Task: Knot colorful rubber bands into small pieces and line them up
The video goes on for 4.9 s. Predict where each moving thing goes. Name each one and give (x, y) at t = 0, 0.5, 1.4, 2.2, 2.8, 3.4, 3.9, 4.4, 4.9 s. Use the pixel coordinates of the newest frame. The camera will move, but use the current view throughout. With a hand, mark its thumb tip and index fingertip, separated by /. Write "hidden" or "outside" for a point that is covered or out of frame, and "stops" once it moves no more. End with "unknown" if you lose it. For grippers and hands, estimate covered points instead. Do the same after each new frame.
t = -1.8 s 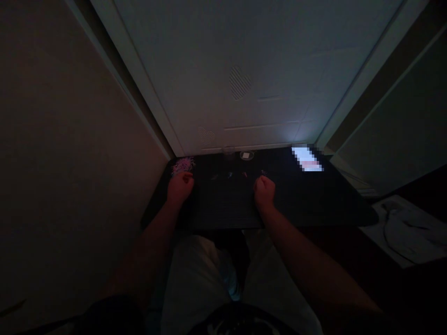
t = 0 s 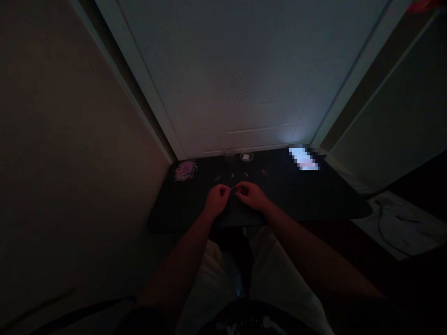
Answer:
left hand: (229, 189)/(230, 192) (233, 192)/(234, 194) (233, 191)/(234, 193) (234, 194)/(235, 195) stops

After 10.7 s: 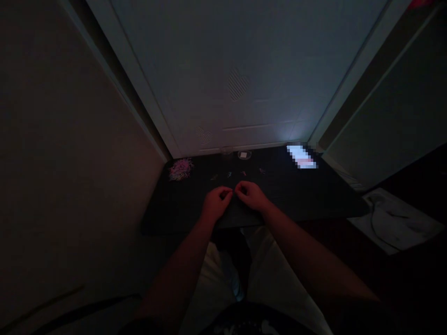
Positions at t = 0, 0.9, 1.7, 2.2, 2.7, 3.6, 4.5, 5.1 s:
right hand: (237, 192)/(235, 194) (236, 190)/(235, 191) (237, 191)/(235, 192) (237, 192)/(236, 192) (237, 191)/(236, 192) (240, 185)/(241, 187) (237, 189)/(237, 192) (250, 176)/(252, 183)

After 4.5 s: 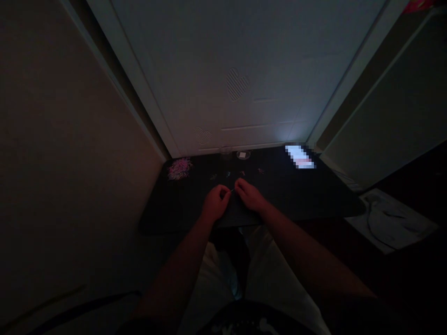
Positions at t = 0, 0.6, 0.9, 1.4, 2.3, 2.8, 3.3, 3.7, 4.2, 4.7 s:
small colored rubber band: (233, 191) (235, 192) (233, 191) (228, 188) (210, 177) (210, 179) (211, 178) (216, 178) (211, 177) (211, 177)
left hand: (229, 194)/(229, 194) (231, 196)/(231, 196) (229, 193)/(228, 194) (226, 190)/(225, 190) (208, 177)/(207, 178) (209, 179)/(209, 180) (210, 179)/(209, 181) (218, 178)/(212, 178) (205, 169)/(206, 176) (199, 180)/(199, 176)
right hand: (236, 189)/(236, 192) (249, 177)/(251, 183) (259, 173)/(260, 180) (247, 179)/(250, 185) (242, 183)/(245, 188) stops

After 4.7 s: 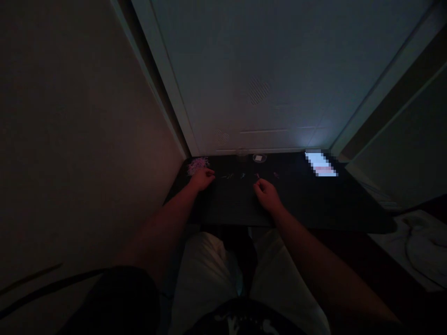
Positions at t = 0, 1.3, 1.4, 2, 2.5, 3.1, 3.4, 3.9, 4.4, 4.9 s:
small colored rubber band: hidden hidden hidden hidden hidden hidden hidden hidden (188, 179) (221, 179)
left hand: (214, 178)/(214, 174) (198, 176)/(198, 172) (195, 173)/(197, 169) (199, 169)/(201, 168) (193, 163)/(194, 161) (195, 172)/(197, 170) (194, 180)/(197, 177) (192, 185)/(191, 182) (188, 185)/(188, 184) (220, 182)/(220, 180)

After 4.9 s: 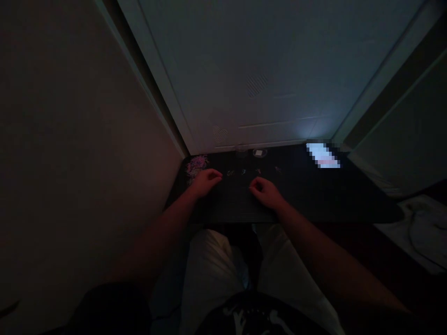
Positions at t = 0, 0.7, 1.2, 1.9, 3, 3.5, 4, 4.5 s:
small colored rubber band: (222, 177) (248, 185) stops
left hand: (221, 180)/(221, 177) (247, 189)/(245, 186) (246, 188)/(245, 187) (246, 188)/(245, 189) stops

